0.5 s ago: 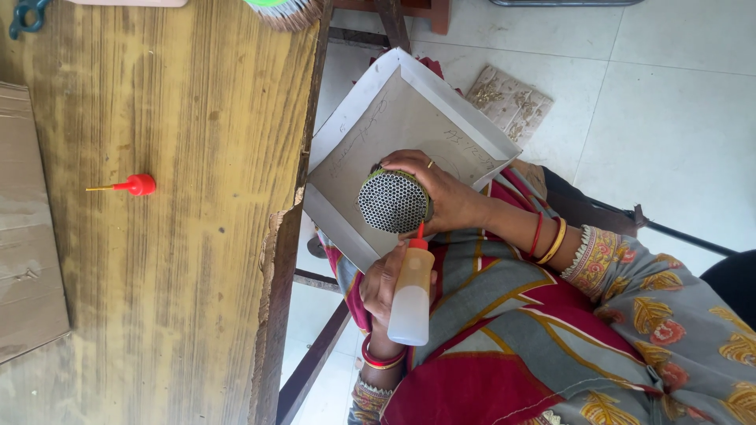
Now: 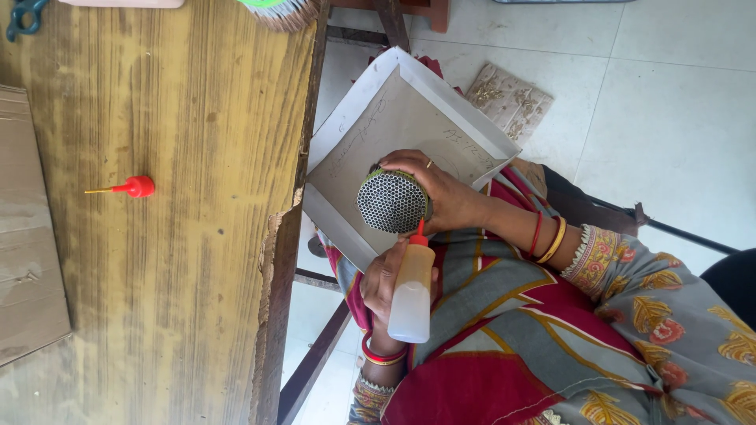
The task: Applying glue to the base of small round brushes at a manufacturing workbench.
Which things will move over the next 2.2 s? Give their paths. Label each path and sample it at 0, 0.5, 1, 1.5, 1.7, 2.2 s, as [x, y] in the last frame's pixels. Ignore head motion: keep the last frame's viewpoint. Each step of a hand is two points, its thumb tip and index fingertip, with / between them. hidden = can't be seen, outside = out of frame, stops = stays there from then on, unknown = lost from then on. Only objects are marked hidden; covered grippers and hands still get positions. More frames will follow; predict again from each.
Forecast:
translucent squeeze bottle with red nozzle: [412, 290] [377, 296] [409, 293] [389, 288] [393, 284] [401, 281]
left hand: [432, 267]/[399, 240] [401, 278]/[373, 249] [427, 267]/[396, 242] [413, 262]/[380, 239] [416, 258]/[382, 234] [419, 255]/[386, 232]

